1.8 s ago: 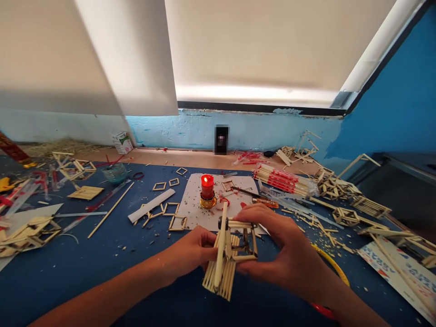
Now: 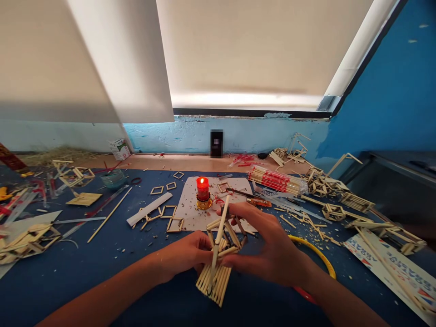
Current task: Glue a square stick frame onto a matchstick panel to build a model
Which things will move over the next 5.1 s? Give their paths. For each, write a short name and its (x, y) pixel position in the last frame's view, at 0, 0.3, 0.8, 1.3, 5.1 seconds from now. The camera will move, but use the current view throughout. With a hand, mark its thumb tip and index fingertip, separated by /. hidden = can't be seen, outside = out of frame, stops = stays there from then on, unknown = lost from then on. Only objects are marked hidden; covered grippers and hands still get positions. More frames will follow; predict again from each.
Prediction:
flat wooden stick panel: (215, 275) (215, 277) (214, 278) (216, 276) (179, 266)
cube-shaped stick frame: (226, 237) (227, 238) (225, 238) (225, 237) (192, 225)
left hand: (225, 267)/(224, 264) (226, 268)/(225, 267) (227, 268)/(222, 265) (227, 265)/(224, 262) (188, 251)/(190, 253)
right hand: (223, 266)/(222, 211) (224, 268)/(225, 208) (223, 271)/(224, 210) (232, 277)/(228, 204) (218, 255)/(194, 188)

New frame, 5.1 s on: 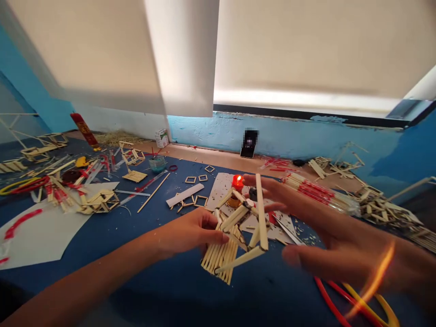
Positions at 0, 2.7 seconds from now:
flat wooden stick panel: (221, 253) (302, 287)
left hand: (231, 241)/(230, 244) (285, 289)/(311, 287)
right hand: (275, 256)/(256, 184) outside/(305, 306)

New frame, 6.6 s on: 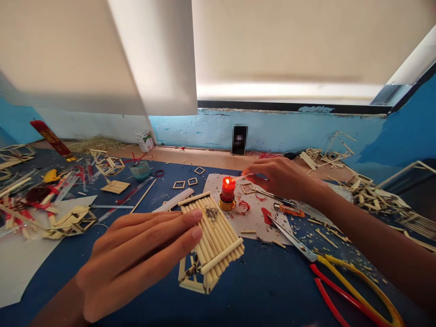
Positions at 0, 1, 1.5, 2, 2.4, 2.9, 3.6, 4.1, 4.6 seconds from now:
flat wooden stick panel: (212, 236) (232, 242) (230, 239) (214, 231) (210, 226) (210, 226) (210, 225) (225, 231) (284, 271)
translucent hot glue stick: (253, 175) (246, 193) (244, 191) (251, 176) (249, 175) (249, 175) (255, 176) (340, 236) hidden
left hand: (170, 244)/(207, 231) (189, 284)/(221, 251) (190, 259)/(217, 255) (176, 255)/(203, 244) (181, 258)/(201, 239) (174, 258)/(199, 240) (176, 246)/(200, 237) (191, 247)/(213, 241) (239, 262)/(265, 282)
right hand: (250, 177)/(242, 178) (227, 247)/(236, 220) (234, 214)/(238, 211) (247, 173)/(242, 176) (246, 174)/(242, 175) (246, 174)/(243, 176) (250, 174)/(250, 177) (321, 206)/(308, 206) unknown

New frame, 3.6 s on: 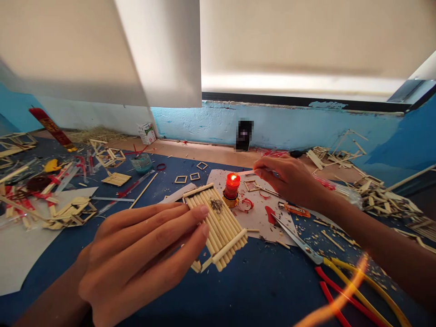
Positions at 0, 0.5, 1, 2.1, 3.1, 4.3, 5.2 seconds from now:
flat wooden stick panel: (215, 225) (234, 233) (306, 285) (313, 293) (310, 300) (300, 301) (234, 201)
translucent hot glue stick: (262, 173) (371, 246) hidden (381, 279) outside hidden (265, 165)
left hand: (178, 248)/(204, 237) (196, 250)/(219, 243) (253, 273)/(281, 295) (267, 252)/(292, 267) (285, 273)/(296, 282) (261, 289)/(314, 300) (206, 192)/(231, 197)
right hand: (257, 170)/(256, 174) (345, 210)/(330, 209) unknown

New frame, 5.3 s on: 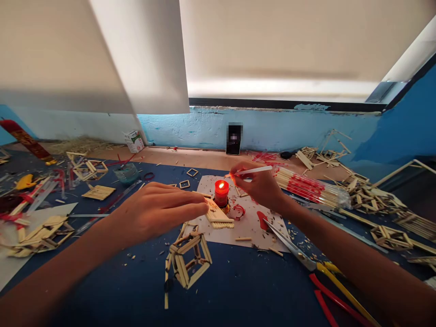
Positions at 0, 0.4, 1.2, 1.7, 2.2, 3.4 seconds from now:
flat wooden stick panel: (217, 214) (222, 229) (223, 249) (221, 250) (222, 251) (224, 256)
translucent hot glue stick: (252, 171) (258, 176) (254, 178) (253, 179) (255, 178) (279, 211)
left hand: (187, 206)/(211, 210) (193, 237)/(220, 234) (197, 275)/(212, 256) (194, 278)/(211, 257) (191, 283)/(208, 263) (192, 266)/(209, 268)
right hand: (233, 178)/(232, 178) (232, 182)/(231, 182) (231, 183)/(231, 184) (232, 184)/(230, 184) (232, 184)/(232, 183) (264, 219)/(252, 224)

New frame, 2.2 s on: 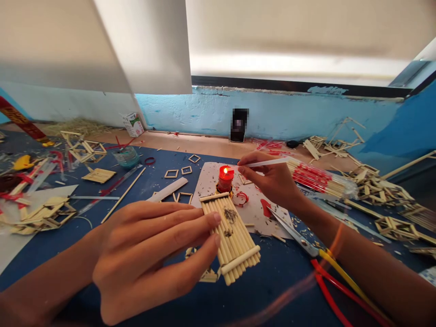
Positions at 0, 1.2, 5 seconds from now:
flat wooden stick panel: (230, 236) (233, 241) (260, 276)
translucent hot glue stick: (264, 163) (299, 195) hidden
left hand: (198, 268)/(215, 248) (198, 250)/(216, 253) (267, 274)/(255, 263)
right hand: (238, 170)/(238, 168) (280, 203)/(266, 209) unknown

